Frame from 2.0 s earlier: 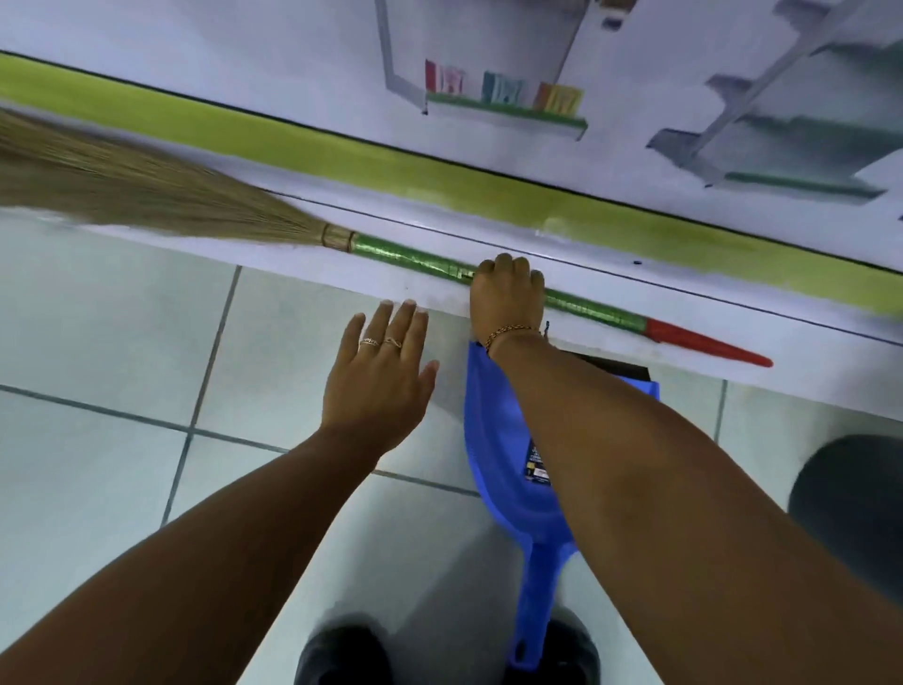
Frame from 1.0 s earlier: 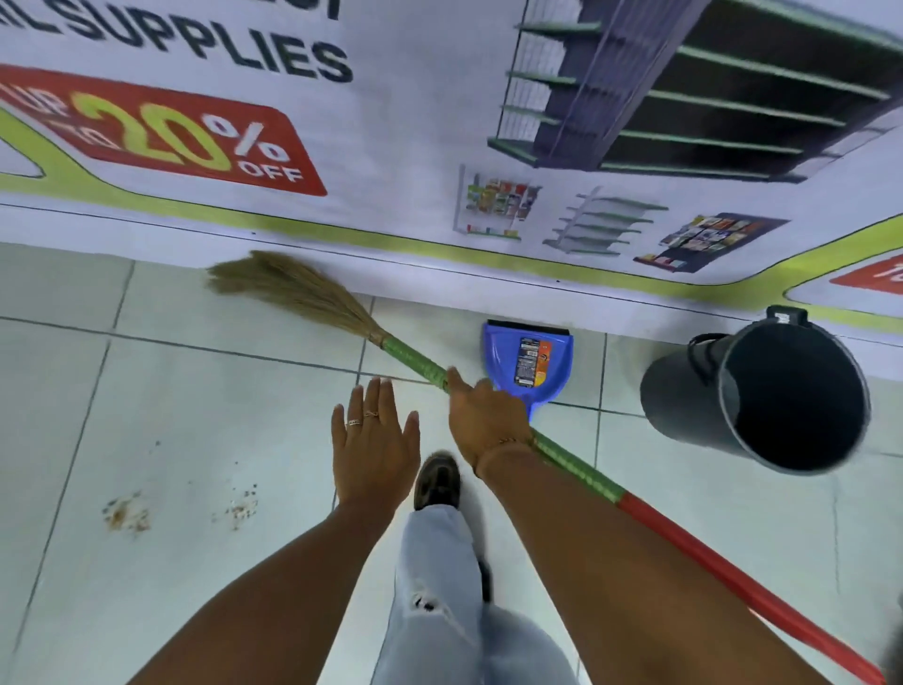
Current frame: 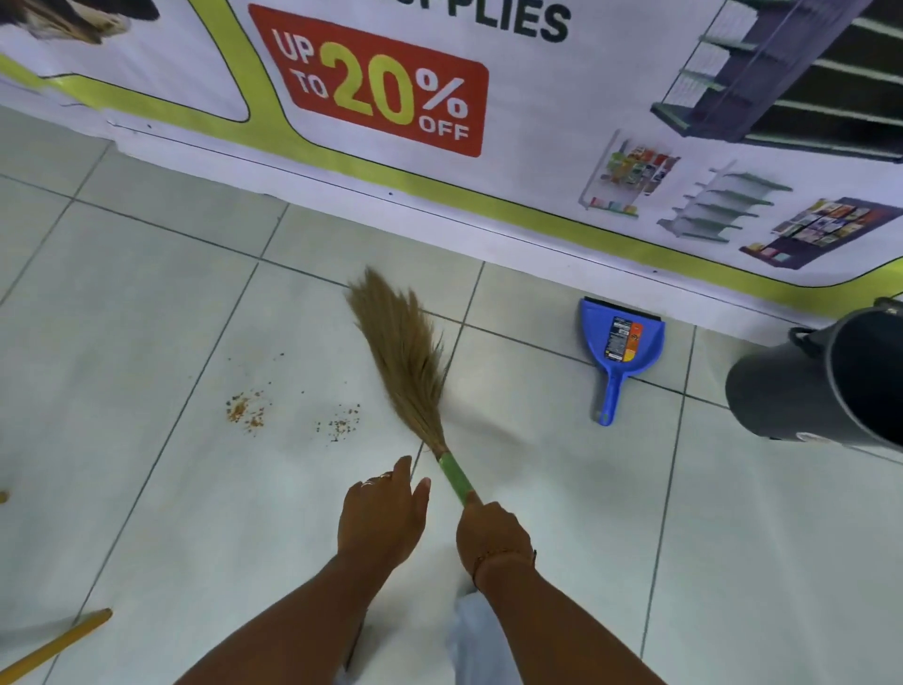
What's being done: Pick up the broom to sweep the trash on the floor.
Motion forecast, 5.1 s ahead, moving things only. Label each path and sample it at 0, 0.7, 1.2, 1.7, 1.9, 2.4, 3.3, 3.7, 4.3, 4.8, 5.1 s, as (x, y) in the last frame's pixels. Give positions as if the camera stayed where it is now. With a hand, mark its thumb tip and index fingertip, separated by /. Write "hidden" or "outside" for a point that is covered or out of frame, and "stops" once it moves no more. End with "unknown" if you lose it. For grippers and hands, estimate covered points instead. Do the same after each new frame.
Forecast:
grass broom with green and red handle: (443, 455) (391, 516) (289, 569) (342, 567) (293, 615) (224, 529) (114, 654) (18, 656) (80, 650) (9, 642) (35, 601)
small pile of orange-brown crumbs: (282, 414) (282, 414) (266, 416) (243, 417) stops
left hand: (426, 479)/(408, 452) (257, 579)/(259, 533) (236, 586)/(235, 543) (220, 614)/(225, 568) (208, 615)/(214, 571) (148, 614)/(152, 565) outside/(12, 612) outside/(17, 565) outside/(22, 601) outside/(1, 605) outside
right hand: (473, 501)/(473, 494) (393, 636)/(403, 594) (290, 656)/(306, 623) (341, 665)/(357, 634) outside/(309, 675) (229, 653)/(260, 595) outside outside outside outside outside/(61, 659)

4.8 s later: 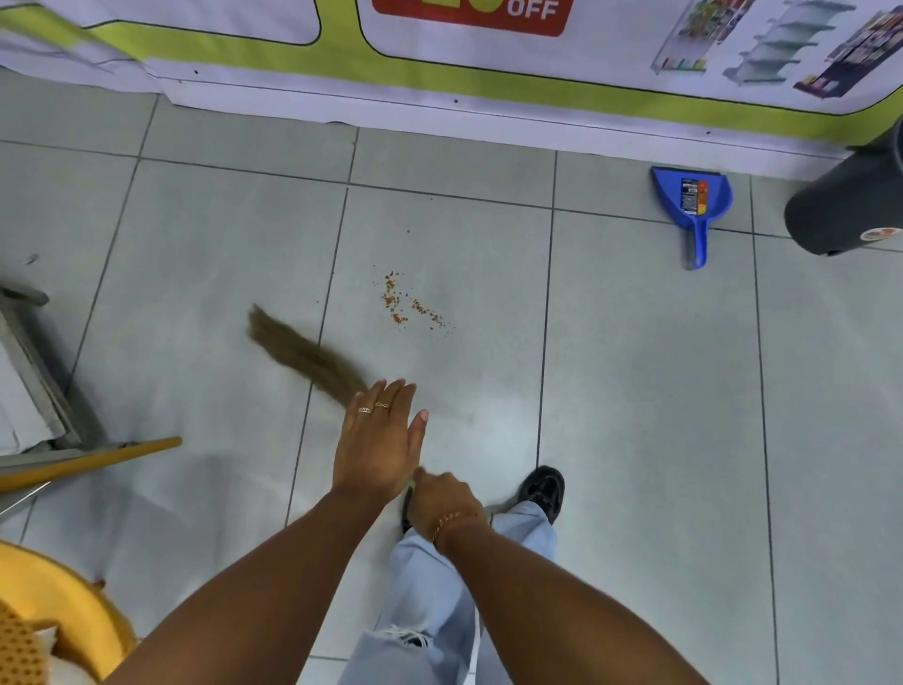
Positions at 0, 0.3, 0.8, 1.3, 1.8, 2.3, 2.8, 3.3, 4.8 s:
grass broom with green and red handle: (395, 431) (406, 396) (423, 465) (432, 451) (503, 396) (538, 321) (538, 137) (549, 175) (575, 168)
left hand: (420, 412)/(409, 383) (407, 418)/(397, 391) (412, 430)/(397, 402) (431, 442)/(413, 417) (465, 404)/(446, 378) (532, 326)/(504, 308) (511, 203)/(489, 197) (536, 162)/(514, 162) (570, 150)/(544, 153)
right hand: (417, 481)/(421, 477) (431, 447)/(434, 440) (481, 521)/(471, 498) (509, 509)/(483, 476) (551, 437)/(542, 426) (612, 399)/(589, 360) (591, 197)/(578, 173) (602, 195)/(586, 196) (664, 192)/(632, 178)

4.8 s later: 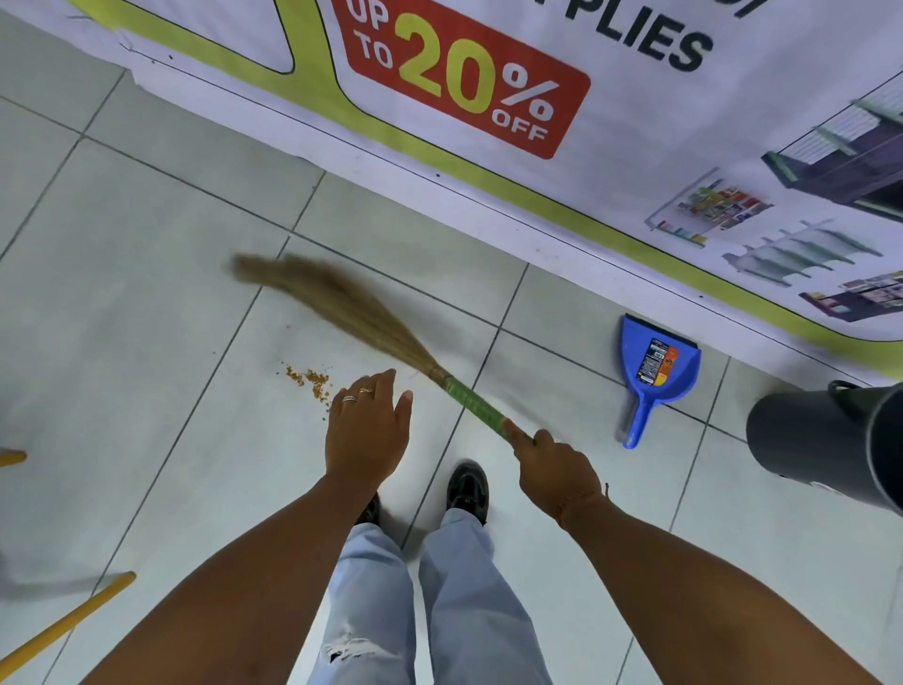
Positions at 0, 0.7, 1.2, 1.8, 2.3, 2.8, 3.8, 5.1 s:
grass broom with green and red handle: (444, 380) (411, 431) (292, 488) outside (147, 627) (117, 577) (31, 598) (60, 574)
small pile of orange-brown crumbs: (310, 383) (310, 383) (310, 383) (310, 383) (292, 388) (254, 396) stops
left hand: (403, 396)/(385, 376) (333, 429)/(322, 408) (221, 518)/(229, 475) outside/(80, 679) (6, 640)/(31, 588) outside/(10, 596) outside outside
right hand: (525, 453)/(504, 415) (459, 485)/(457, 463) (312, 605)/(328, 549) outside outside outside/(124, 646) outside/(59, 666) outside/(93, 640)

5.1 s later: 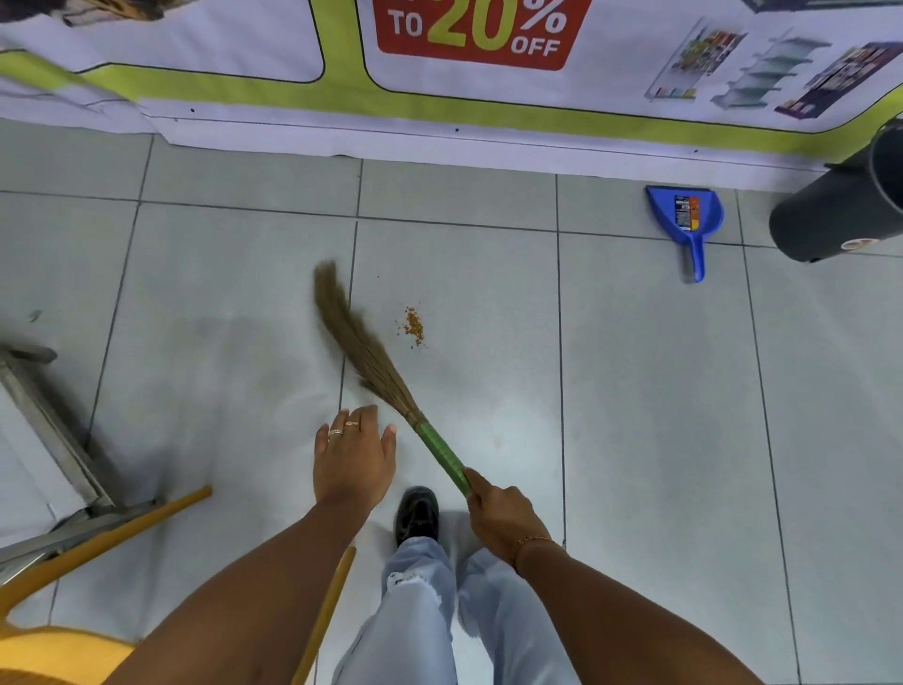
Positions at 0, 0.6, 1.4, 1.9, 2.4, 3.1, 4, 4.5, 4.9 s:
grass broom with green and red handle: (420, 425) (517, 227) (560, 284) (571, 345) (542, 366) (489, 441) (655, 274) (792, 205) (764, 226)
left hand: (389, 424)/(370, 405) (451, 334)/(427, 327) (507, 315)/(480, 310) (478, 355)/(452, 349) (472, 354)/(447, 343) (447, 401)/(425, 391) (686, 260)/(660, 243) (823, 158)/(795, 146) (776, 203)/(758, 187)
right hand: (472, 486)/(465, 465) (580, 267)/(567, 250) (651, 313)/(626, 294) (639, 374)/(621, 369) (611, 433)/(594, 402) (543, 480)/(530, 472) (734, 328)/(712, 302) (855, 224)/(824, 219) (811, 244)/(790, 241)

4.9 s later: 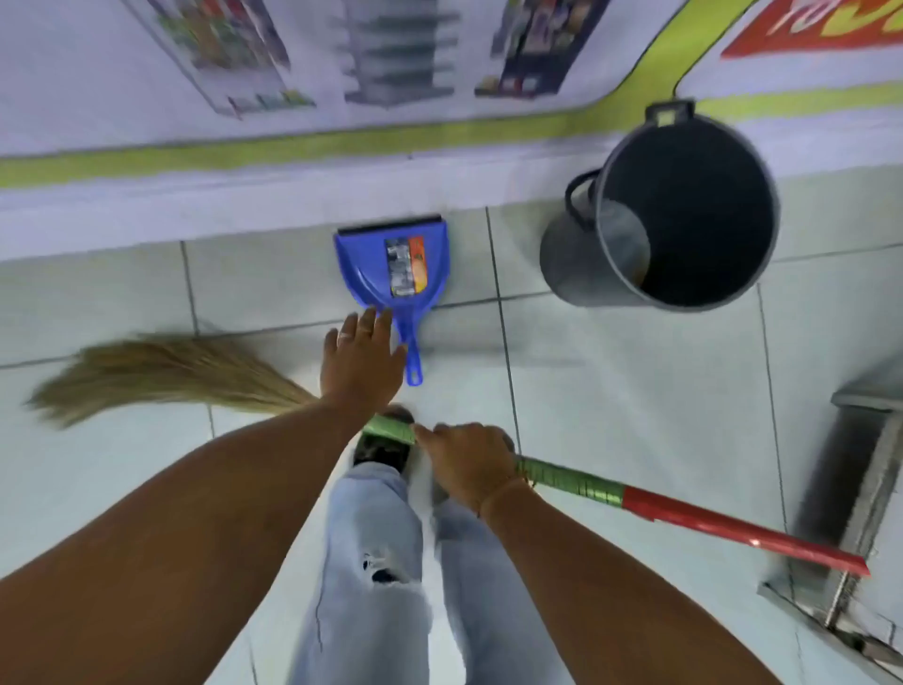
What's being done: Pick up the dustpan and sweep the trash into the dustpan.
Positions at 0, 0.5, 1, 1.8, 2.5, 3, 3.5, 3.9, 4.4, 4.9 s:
grass broom with green and red handle: (353, 418) (397, 405) (360, 404) outside outside outside outside outside outside outside
blue plastic dustpan: (397, 271) (394, 270) (387, 240) outside outside outside outside outside outside outside
left hand: (398, 345)/(379, 306) (426, 343)/(385, 328) (385, 337)/(368, 318) outside outside outside outside outside outside outside
right hand: (433, 446)/(416, 426) (474, 425)/(454, 407) (421, 425)/(422, 399) outside outside outside outside outside outside outside

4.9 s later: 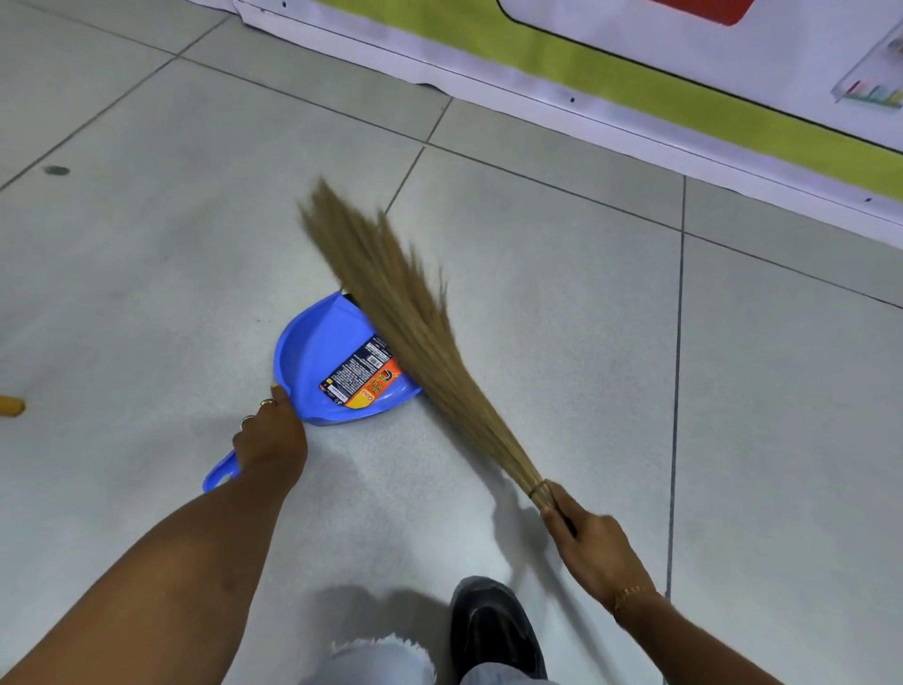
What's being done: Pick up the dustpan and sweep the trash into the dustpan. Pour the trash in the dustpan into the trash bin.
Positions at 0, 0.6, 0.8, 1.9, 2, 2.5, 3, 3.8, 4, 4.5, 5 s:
grass broom with green and red handle: (543, 496) (553, 465) (530, 491) (534, 489) (532, 464) (509, 521) (515, 462) (707, 387) outside outside outside
blue plastic dustpan: (346, 367) (306, 391) (304, 388) (268, 412) (252, 411) (222, 417) (265, 405) (439, 242) (651, 44) outside outside
small pile of orange-brown crumbs: (372, 329) (312, 363) (310, 358) (271, 382) (251, 379) (228, 388) (267, 376) (437, 181) outside outside outside
left hand: (285, 423)/(271, 383) (237, 466)/(222, 418) (240, 456)/(221, 415) (201, 517)/(179, 461) (189, 527)/(161, 472) (166, 514)/(141, 468) (212, 499)/(185, 451) (399, 380)/(343, 310) (648, 215)/(540, 115) outside outside
right hand: (547, 509)/(542, 478) (551, 468)/(542, 462) (532, 502)/(522, 484) (538, 501)/(533, 471) (531, 470)/(523, 450) (517, 527)/(501, 501) (516, 464)/(500, 458) (742, 442)/(731, 381) outside unknown

